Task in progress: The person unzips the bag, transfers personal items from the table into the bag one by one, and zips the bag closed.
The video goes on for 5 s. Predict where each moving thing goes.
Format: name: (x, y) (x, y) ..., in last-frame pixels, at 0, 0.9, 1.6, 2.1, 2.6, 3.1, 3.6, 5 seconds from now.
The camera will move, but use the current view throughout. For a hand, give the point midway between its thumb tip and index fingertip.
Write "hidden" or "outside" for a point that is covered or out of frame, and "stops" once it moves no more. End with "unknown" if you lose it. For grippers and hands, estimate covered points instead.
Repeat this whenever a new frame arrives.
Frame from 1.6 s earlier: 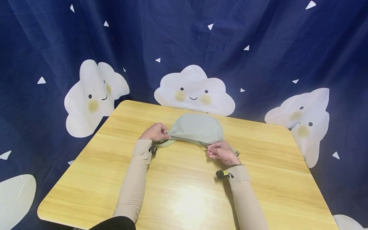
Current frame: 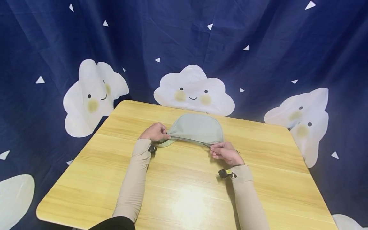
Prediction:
right hand: (210, 150) (211, 150) (213, 150) (215, 151) (215, 151) (215, 151) (215, 151) (220, 151)

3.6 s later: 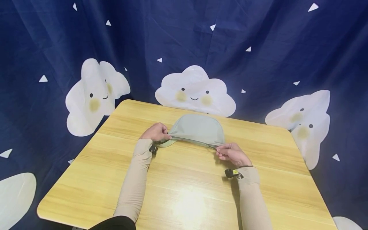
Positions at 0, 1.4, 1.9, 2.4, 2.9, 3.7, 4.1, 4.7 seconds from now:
right hand: (216, 152) (221, 152) (221, 152) (225, 152) (226, 152) (232, 152) (235, 152) (238, 151)

